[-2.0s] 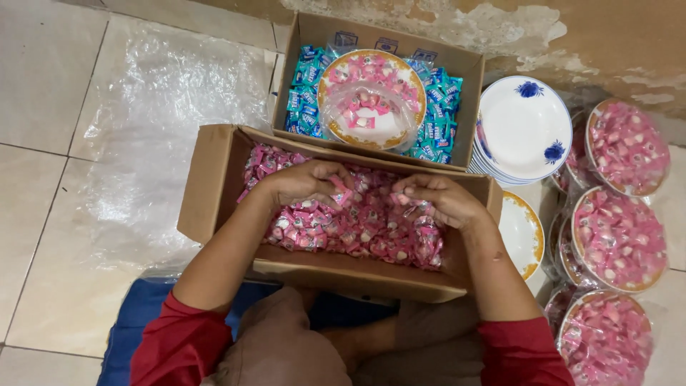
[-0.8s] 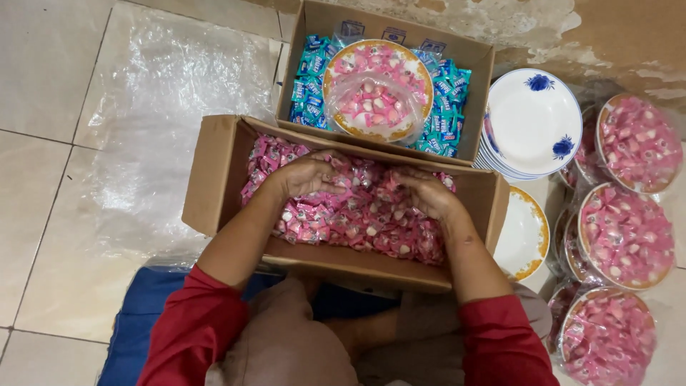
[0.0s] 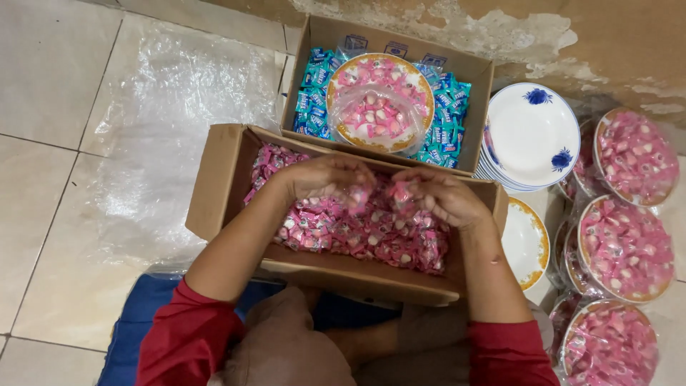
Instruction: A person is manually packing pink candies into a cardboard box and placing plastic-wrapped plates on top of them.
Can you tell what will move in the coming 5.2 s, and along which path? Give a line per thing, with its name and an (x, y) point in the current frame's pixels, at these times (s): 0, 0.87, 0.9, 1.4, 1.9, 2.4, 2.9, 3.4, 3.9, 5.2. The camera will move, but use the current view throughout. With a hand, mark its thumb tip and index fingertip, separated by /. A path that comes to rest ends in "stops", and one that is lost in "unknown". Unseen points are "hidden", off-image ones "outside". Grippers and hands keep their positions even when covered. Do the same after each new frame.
handful of pink wrapped candies: (358, 196) (345, 187) (345, 187) (339, 183) (334, 183) (333, 180) (333, 177) (333, 175) (373, 171) hidden
handful of pink wrapped candies: (402, 196) (400, 200) (400, 200) (399, 202) (396, 202) (398, 200) (408, 199) (410, 198) (428, 179) hidden
left hand: (366, 178)/(375, 182) (337, 197)/(340, 191) (338, 189)/(340, 183) (334, 184)/(346, 163) (327, 186)/(340, 166) (328, 189)/(341, 167) (331, 187)/(340, 166) (333, 184)/(339, 164) (372, 171)/(395, 151) (334, 214)/(352, 200)
right hand: (413, 187)/(397, 174) (385, 218)/(379, 211) (387, 213)/(381, 205) (401, 186)/(396, 176) (404, 188)/(400, 178) (405, 185)/(400, 175) (410, 187)/(396, 179) (413, 185)/(398, 177) (437, 161)/(417, 152) (381, 236)/(365, 210)

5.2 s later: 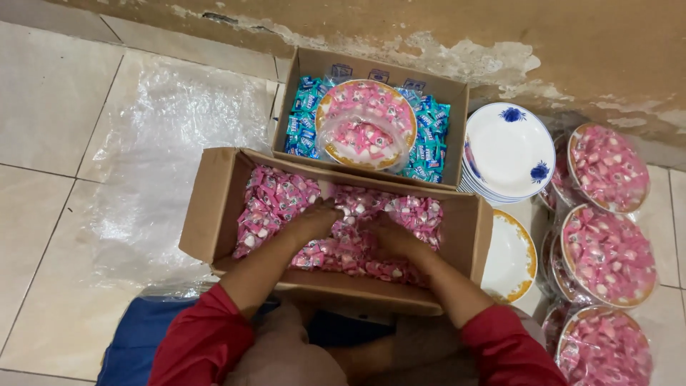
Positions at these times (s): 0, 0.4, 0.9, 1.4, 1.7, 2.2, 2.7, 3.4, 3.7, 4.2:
left hand: (328, 233)/(345, 220) (329, 192)/(333, 189) (328, 192)/(331, 189) (331, 195)/(332, 191) (335, 192)/(338, 186) (373, 169)/(374, 160) (332, 216)/(348, 200) (327, 184)/(329, 188) (327, 185)/(326, 190) (334, 194)/(335, 192)
right hand: (374, 254)/(357, 228) (384, 209)/(382, 199) (388, 209)/(380, 201) (391, 214)/(383, 202) (394, 197)/(384, 192) (403, 162)/(392, 149) (369, 230)/(359, 212) (386, 204)/(383, 198) (390, 199)/(383, 198) (389, 204)/(386, 206)

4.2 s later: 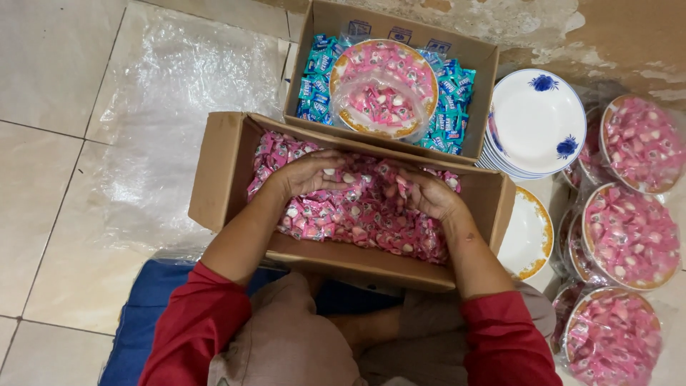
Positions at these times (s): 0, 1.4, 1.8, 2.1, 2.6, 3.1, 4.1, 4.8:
left hand: (345, 161)/(347, 158) (345, 177)/(353, 165) (341, 154)/(346, 152) (338, 146)/(344, 151) (338, 150)/(342, 152) (337, 147)/(341, 150) (359, 122)/(373, 119) (350, 166)/(363, 165)
right hand: (404, 173)/(400, 175) (397, 198)/(393, 189) (401, 186)/(398, 172) (404, 179)/(394, 169) (371, 187)/(382, 191) (387, 189)/(389, 181) (386, 115)/(371, 97) (406, 166)/(386, 167)

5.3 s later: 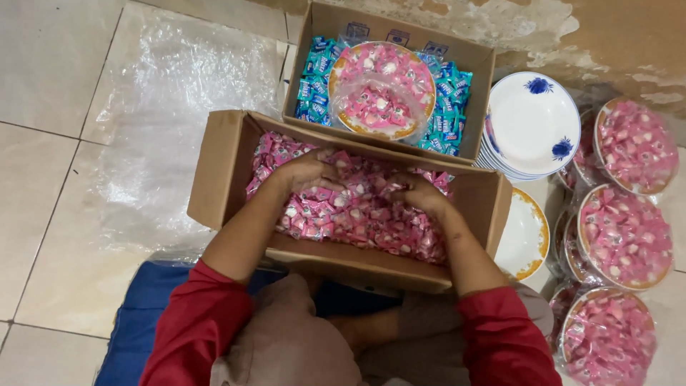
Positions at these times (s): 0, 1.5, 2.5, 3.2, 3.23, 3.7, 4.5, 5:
left hand: (340, 174)/(345, 151) (370, 129)/(385, 114) (341, 161)/(343, 158) (335, 155)/(339, 167) (340, 164)/(344, 173) (371, 122)/(378, 96) (344, 172)/(347, 164) (341, 160)/(348, 161)
right hand: (391, 198)/(390, 186) (403, 129)/(397, 108) (401, 185)/(399, 173) (391, 198)/(388, 186) (391, 200)/(389, 189) (406, 132)/(398, 104) (401, 192)/(398, 172) (399, 183)/(384, 172)

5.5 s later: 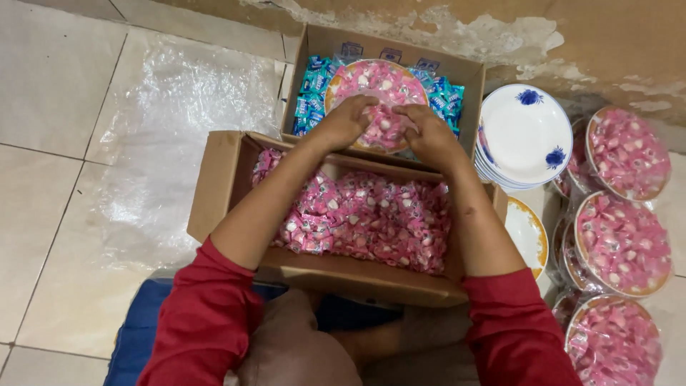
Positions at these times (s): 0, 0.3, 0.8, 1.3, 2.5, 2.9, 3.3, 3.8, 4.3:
left hand: (372, 118)/(378, 102) (344, 158)/(357, 159) (338, 186)/(344, 182) (330, 213)/(348, 200) (330, 167)/(337, 171) (372, 140)/(374, 143) (344, 197)/(352, 198) (332, 180)/(334, 172) (338, 179)/(336, 172)
right hand: (404, 132)/(390, 110) (362, 140)/(350, 139) (358, 131)/(344, 121) (370, 236)/(367, 210) (377, 192)/(371, 190) (395, 148)/(386, 130) (376, 219)/(368, 214) (389, 204)/(388, 196) (391, 196)/(386, 191)

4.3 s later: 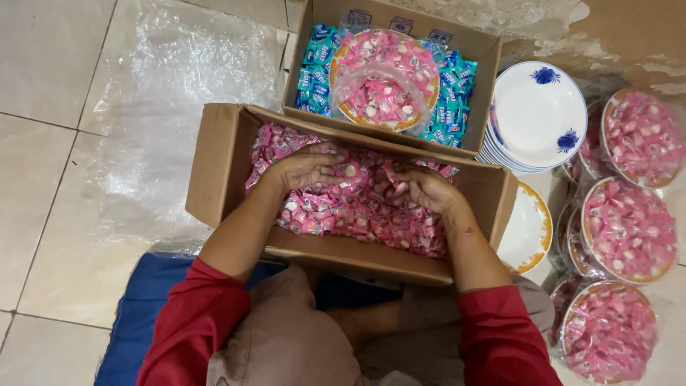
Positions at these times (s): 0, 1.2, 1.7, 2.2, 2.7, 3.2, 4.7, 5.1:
left hand: (342, 158)/(341, 151) (356, 163)/(365, 168) (331, 193)/(349, 182) (335, 148)/(344, 144) (335, 150)/(339, 149) (362, 165)/(374, 165) (350, 158)/(356, 162) (334, 105)/(338, 90)
right hand: (397, 176)/(392, 171) (373, 97)/(363, 97) (376, 209)/(367, 189) (396, 176)/(393, 170) (392, 170)/(390, 175) (413, 186)/(428, 177) (417, 164)/(407, 158) (422, 114)/(423, 106)

